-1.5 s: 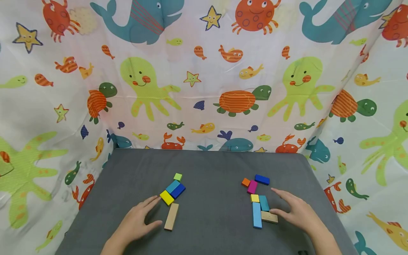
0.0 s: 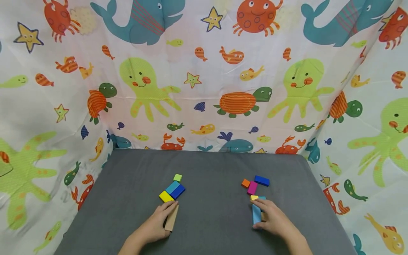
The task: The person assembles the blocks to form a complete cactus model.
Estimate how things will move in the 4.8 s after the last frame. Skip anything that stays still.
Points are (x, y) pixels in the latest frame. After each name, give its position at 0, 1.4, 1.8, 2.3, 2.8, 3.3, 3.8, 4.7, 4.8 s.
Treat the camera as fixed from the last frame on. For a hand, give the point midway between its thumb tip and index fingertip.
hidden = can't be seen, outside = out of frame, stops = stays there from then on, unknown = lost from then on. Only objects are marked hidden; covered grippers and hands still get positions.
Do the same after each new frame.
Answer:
long plain wooden block: (171, 217) (204, 229) (211, 233) (214, 235) stops
long light blue block: (256, 215) (256, 216) (257, 216) (254, 216) (252, 215) (243, 213) (240, 212) (218, 208) (217, 208)
left hand: (178, 216) (212, 226) (219, 231) (221, 233) (219, 238) stops
right hand: (253, 212) (252, 216) (254, 219) (251, 219) (249, 217) (241, 215) (238, 213) (217, 206) (215, 206)

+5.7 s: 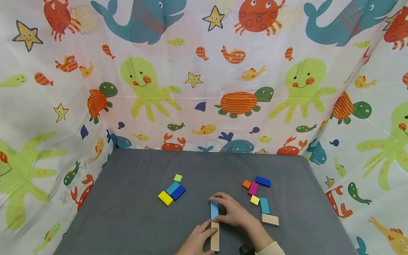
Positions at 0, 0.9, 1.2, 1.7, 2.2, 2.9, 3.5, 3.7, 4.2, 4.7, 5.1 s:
small yellow cube: (255, 200) (255, 200) (255, 200) (255, 200) (255, 200) (255, 200) (248, 196) (244, 194) (235, 191) (228, 189) (221, 188)
left hand: (220, 240) (220, 230) (222, 225) stops
right hand: (212, 207) (215, 203) (222, 199) (241, 194) (253, 196) (253, 199) (247, 195) (243, 194) (234, 190) (227, 189) (220, 187)

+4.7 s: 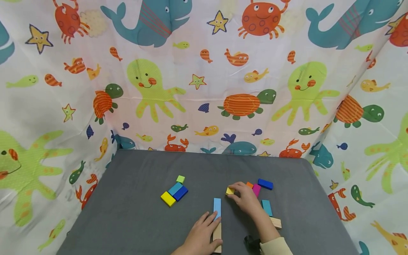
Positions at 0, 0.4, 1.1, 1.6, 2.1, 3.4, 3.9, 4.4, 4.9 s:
small yellow cube: (230, 191) (223, 189) (218, 193) stops
right hand: (229, 191) (223, 189) (217, 192) (217, 193) (217, 192) (240, 197) (254, 202) (262, 207) (267, 216)

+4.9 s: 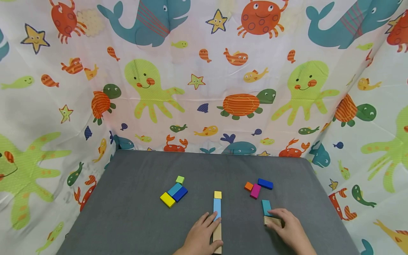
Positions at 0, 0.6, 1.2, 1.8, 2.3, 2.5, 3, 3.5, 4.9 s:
short plain wooden block: (272, 222) (272, 222) (268, 217) (253, 209) (245, 207) (242, 207) (234, 207) (229, 209) (229, 209)
right hand: (267, 217) (272, 221) (267, 216) (252, 207) (245, 206) (241, 206) (234, 207) (229, 208) (249, 197)

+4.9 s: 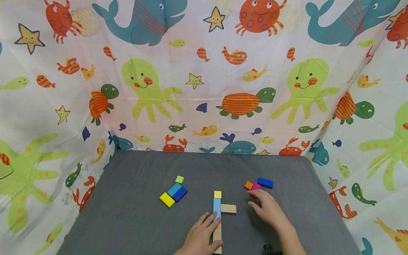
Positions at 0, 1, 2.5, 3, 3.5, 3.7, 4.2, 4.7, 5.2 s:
teal rectangular block: hidden (267, 208) (249, 197) (241, 196) (235, 196) (235, 195) (233, 196) stops
right hand: (249, 197) (264, 207) (248, 195) (240, 194) (235, 193) (234, 193) (232, 195) (231, 195) (231, 201)

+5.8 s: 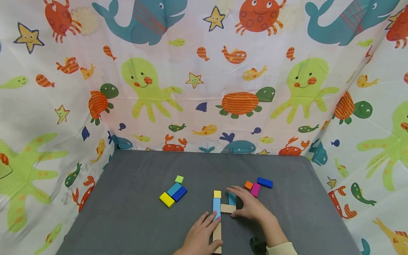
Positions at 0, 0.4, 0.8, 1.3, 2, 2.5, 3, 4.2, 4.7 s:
magenta block: (256, 189) (256, 189) (256, 189) (254, 192) (254, 191) (257, 188) (250, 186) (233, 182) (232, 183)
right hand: (230, 200) (239, 191) (247, 189) (253, 190) (254, 189) (257, 187) (250, 184) (233, 180) (232, 181)

